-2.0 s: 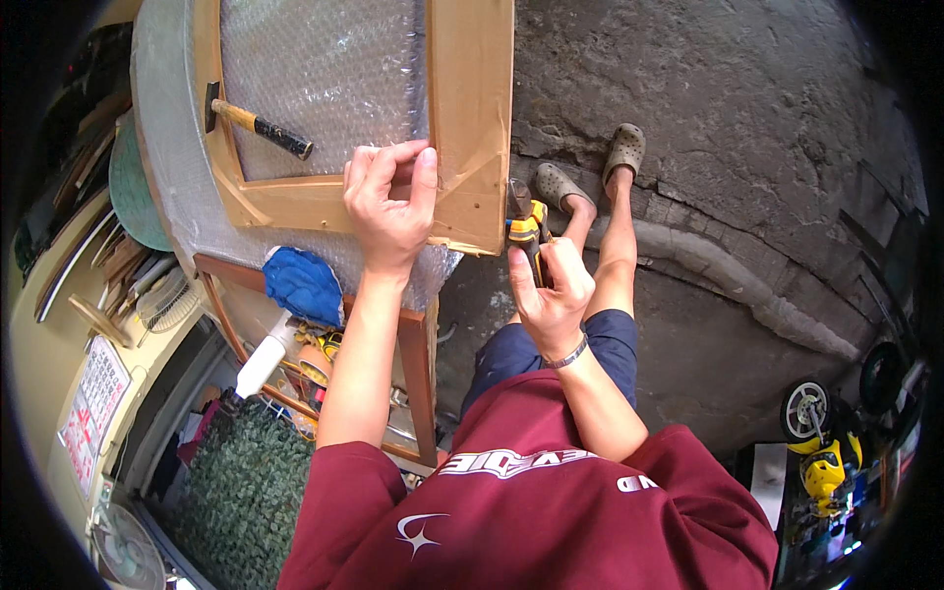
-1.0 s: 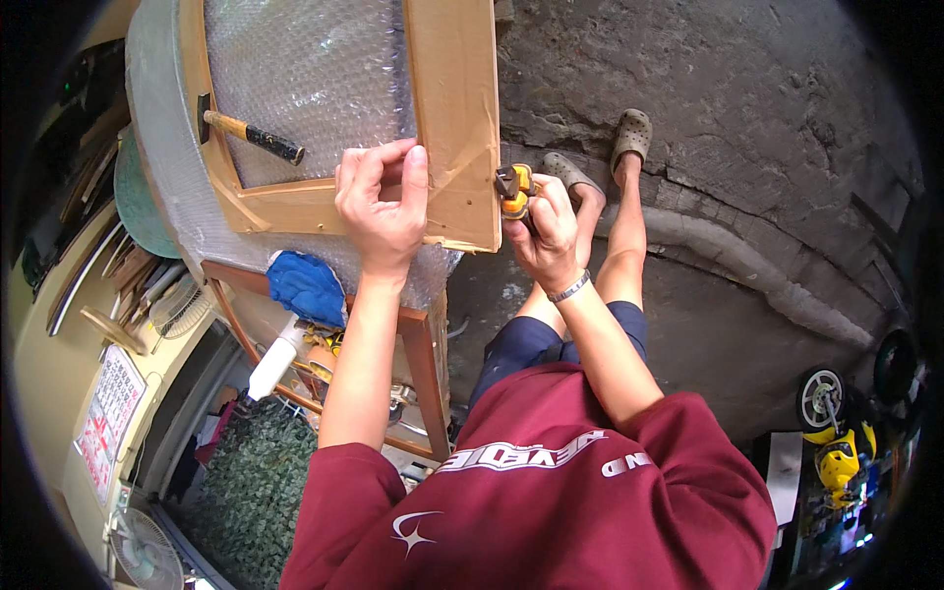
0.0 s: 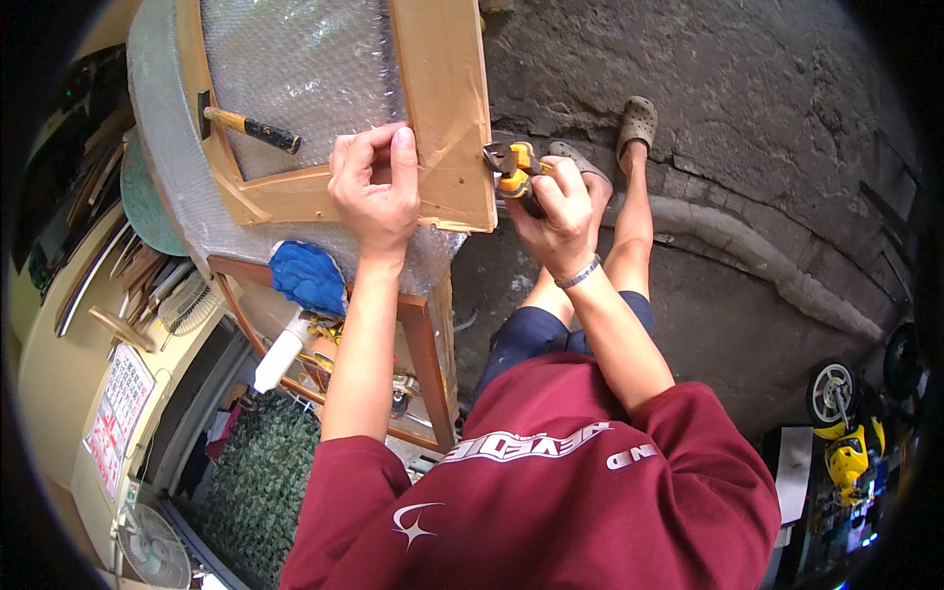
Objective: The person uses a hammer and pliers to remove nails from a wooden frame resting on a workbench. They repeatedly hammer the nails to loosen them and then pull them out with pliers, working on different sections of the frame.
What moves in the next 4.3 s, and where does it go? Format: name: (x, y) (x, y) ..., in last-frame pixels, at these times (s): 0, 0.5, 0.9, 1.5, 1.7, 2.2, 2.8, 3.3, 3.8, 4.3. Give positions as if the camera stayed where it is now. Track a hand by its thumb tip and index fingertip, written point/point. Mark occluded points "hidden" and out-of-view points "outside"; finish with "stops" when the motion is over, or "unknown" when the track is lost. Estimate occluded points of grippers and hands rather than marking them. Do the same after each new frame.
yellow and black pliers: (524, 176) (556, 163) (563, 138) (558, 132) (613, 76) (314, 107) (675, 29) (743, 53) (672, 29) outside
left hand: (405, 131)/(402, 129) (417, 130)/(412, 129) (420, 129)/(416, 132) (419, 133)/(412, 135) (420, 131)/(412, 128) (438, 143)/(415, 139) (290, 103)/(280, 99) (249, 135)/(243, 138) (341, 188)/(307, 182) (450, 22)/(394, 4)
right hand: (506, 197)/(535, 198) (578, 203)/(585, 188) (570, 167)/(588, 150) (579, 151)/(602, 130) (598, 102)/(622, 84) (324, 150)/(318, 110) (654, 64)/(690, 94) (736, 75)/(732, 86) (670, 45)/(678, 49) outside

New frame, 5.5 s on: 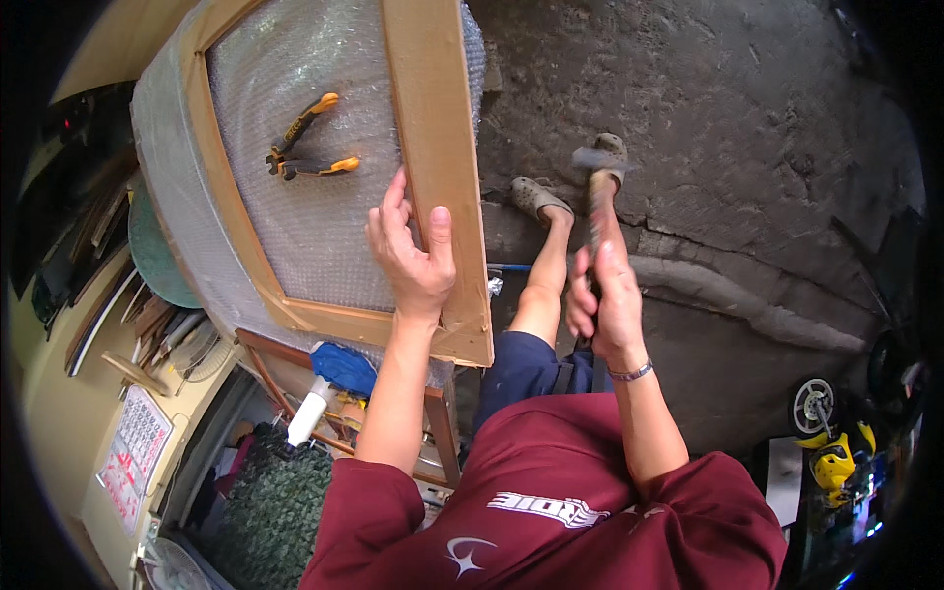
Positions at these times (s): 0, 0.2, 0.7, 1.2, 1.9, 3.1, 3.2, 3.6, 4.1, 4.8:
hammer with wooden handle and black grip: (596, 233) (535, 258) (536, 248) (535, 249) (536, 252) (311, 232) stops
yellow and black pliers: (302, 149) (302, 149) (302, 149) (302, 149) (302, 149) hidden hidden hidden (490, 217) (486, 244)
left hand: (444, 209)/(397, 172) (432, 208)/(397, 175) (428, 209)/(392, 174) (424, 210)/(389, 177) (426, 208)/(391, 176) (448, 198)/(412, 167) (443, 231)/(395, 197) (418, 200)/(368, 166) (407, 197)/(364, 161) (425, 204)/(388, 171)
right hand: (609, 241)/(579, 268) (549, 266)/(527, 296) (550, 255)/(525, 286) (549, 256)/(526, 285) (543, 261)/(523, 289) (296, 169)/(295, 130) (303, 154)/(305, 131) (236, 178)/(246, 152) (499, 248)/(508, 259) (496, 263)/(508, 276)

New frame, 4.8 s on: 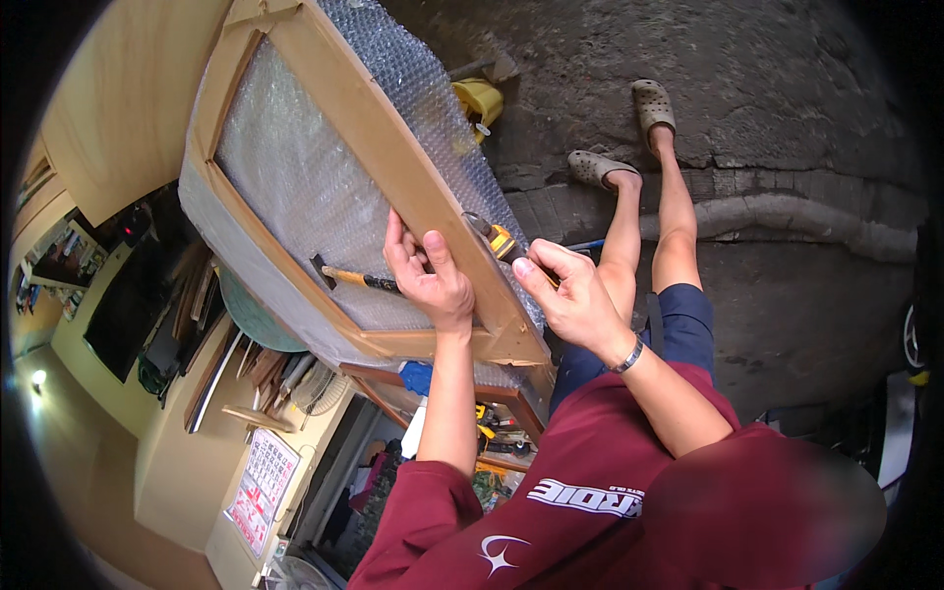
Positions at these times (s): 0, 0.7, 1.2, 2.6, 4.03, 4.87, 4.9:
hammer with wooden handle and black grip: (358, 279) (358, 279) (358, 279) (358, 279) (552, 251) (578, 246) (595, 248)
yellow and black pliers: (507, 248) (504, 247) (509, 242) (331, 208) stops
left hand: (431, 231)/(396, 208) (434, 231)/(397, 209) (434, 230)/(396, 210) (460, 215)/(413, 199) (450, 218)/(411, 200) stops
right hand: (515, 266)/(538, 274) (505, 270)/(533, 277) (509, 267)/(536, 268) (348, 279)/(346, 270) (571, 275)/(561, 293) (562, 284)/(553, 298) (573, 279)/(562, 292)

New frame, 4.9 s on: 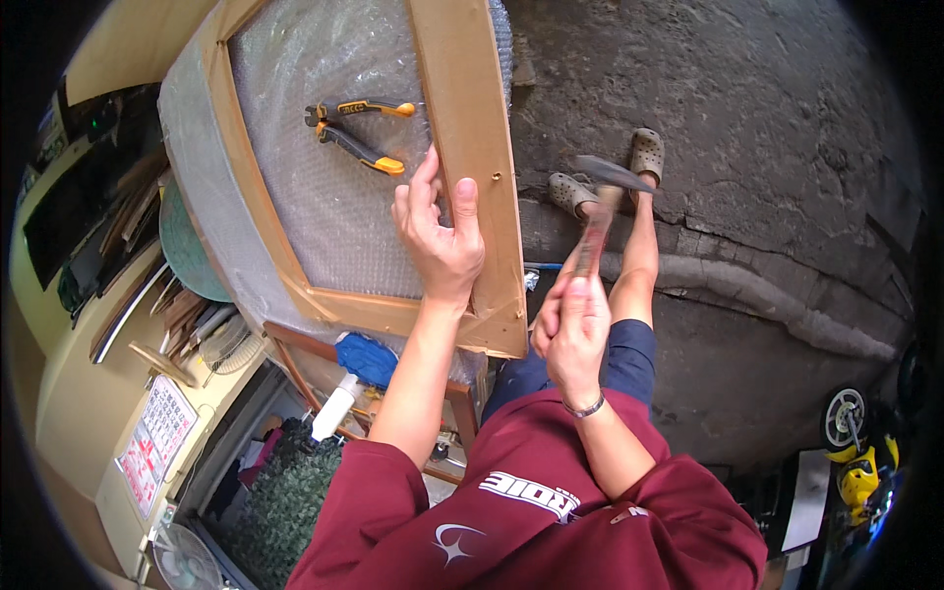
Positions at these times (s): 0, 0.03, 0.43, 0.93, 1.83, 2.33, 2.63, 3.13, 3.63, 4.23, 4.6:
hammer with wooden handle and black grip: (590, 248) (606, 254) (627, 235) (302, 267) (337, 228) (337, 228) (337, 228) (337, 228) (337, 228) (346, 237) (331, 237)
yellow and black pliers: (351, 127) (351, 127) (351, 127) (351, 127) (549, 100) (538, 93) (536, 95) (533, 92) (569, 81) (551, 72) (541, 76)
left hand: (471, 179)/(436, 149) (470, 179)/(435, 150) (472, 181)/(439, 152) (287, 241)/(312, 245) (487, 91)/(411, 50) (488, 98)/(411, 57) (488, 100)/(412, 55) (492, 94)/(416, 49) (421, 126)/(359, 107) (364, 243)/(353, 251) (344, 243)/(338, 244)
right hand: (567, 280)/(551, 292) (579, 278)/(562, 289) (606, 269)/(585, 265) (345, 211)/(352, 170) (565, 109)/(560, 147) (550, 109)/(530, 129) (548, 106)/(535, 130) (523, 108)/(547, 131) (572, 105)/(571, 130) (570, 90)/(541, 95) (545, 96)/(546, 126)

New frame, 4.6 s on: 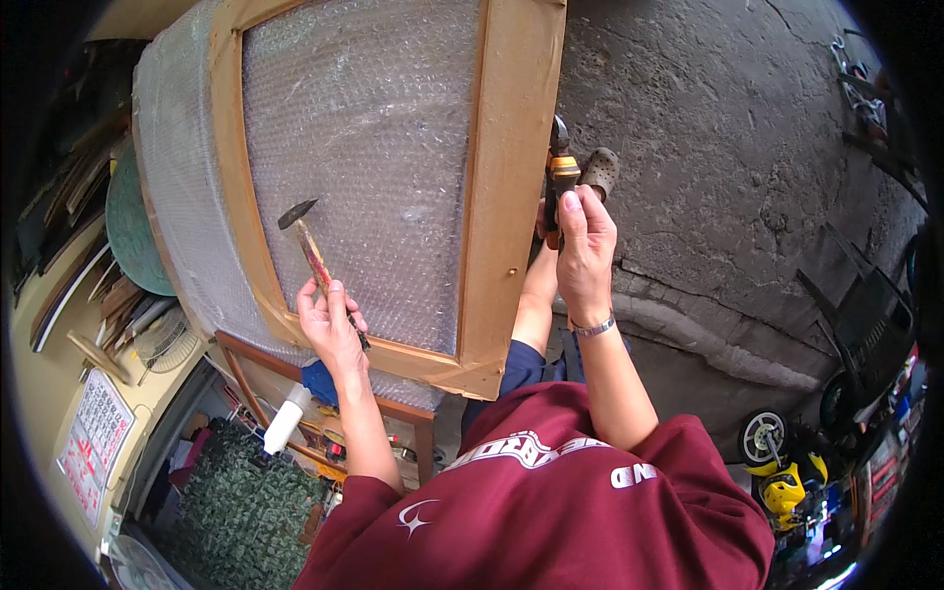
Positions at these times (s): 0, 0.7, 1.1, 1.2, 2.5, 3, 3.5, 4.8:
hammer with wooden handle and black grip: (322, 273) (280, 308) (649, 230) (669, 230) (572, 206) (567, 205) (562, 208) (381, 102)
yellow and black pliers: (561, 174) (386, 197) (379, 200) (379, 200) (379, 200) (379, 200) (379, 200) (369, 216)
left hand: (334, 280)/(323, 276) (293, 334)/(290, 302) (536, 301)/(553, 267) (503, 206)/(519, 167) (483, 83)/(482, 36) (472, 87)/(477, 40) (462, 87)/(477, 42) (398, 219)/(348, 224)
right hand: (560, 195)/(553, 218) (378, 264)/(399, 232) (635, 258)/(604, 244) (660, 238)/(625, 235) (575, 224)/(548, 255) (571, 223)/(541, 252) (572, 224)/(538, 251) (452, 223)/(456, 202)

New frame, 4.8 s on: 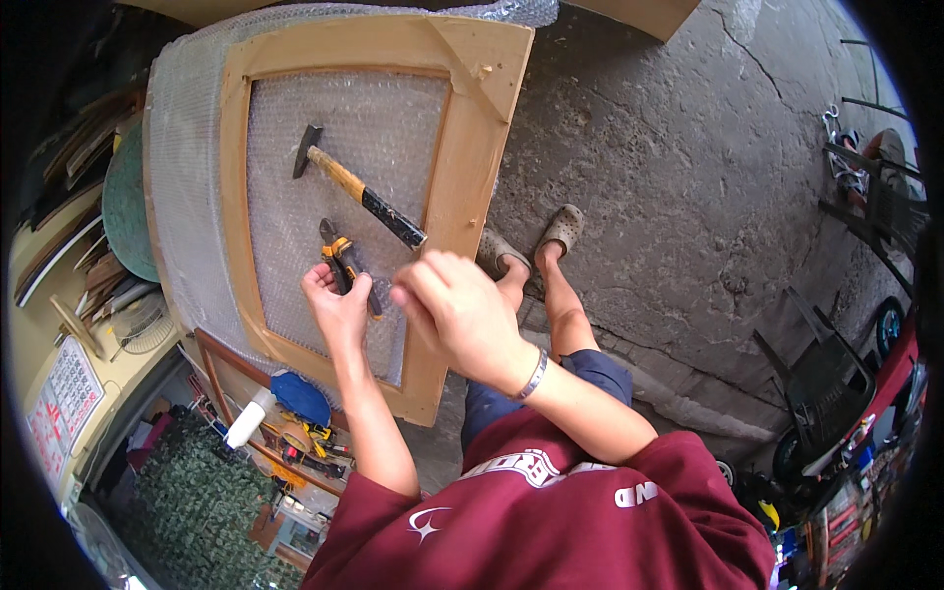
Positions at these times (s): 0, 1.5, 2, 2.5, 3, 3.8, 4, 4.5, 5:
hammer with wooden handle and black grip: (358, 192) (564, 175) (556, 177) (573, 174) (495, 131) (337, 128) stops
yellow and black pliers: (344, 263) (343, 246) (343, 246) (343, 246) (343, 246) (328, 237) (318, 218) (450, 151) (515, 161)
left hand: (367, 268)/(326, 264) (486, 130)/(454, 93) (481, 129)/(452, 100) (479, 129)/(450, 97) (477, 132)/(444, 97) (485, 127)/(455, 98) (483, 126)/(453, 97) (469, 137)/(442, 105) (465, 133)/(439, 102)
right hand: (401, 297)/(405, 282) (571, 199)/(539, 217) (561, 199)/(532, 216) (580, 193)/(551, 208) (498, 174)/(508, 136) (337, 278)/(330, 268) (328, 272)/(312, 246) (477, 167)/(460, 128) (524, 164)/(516, 187)

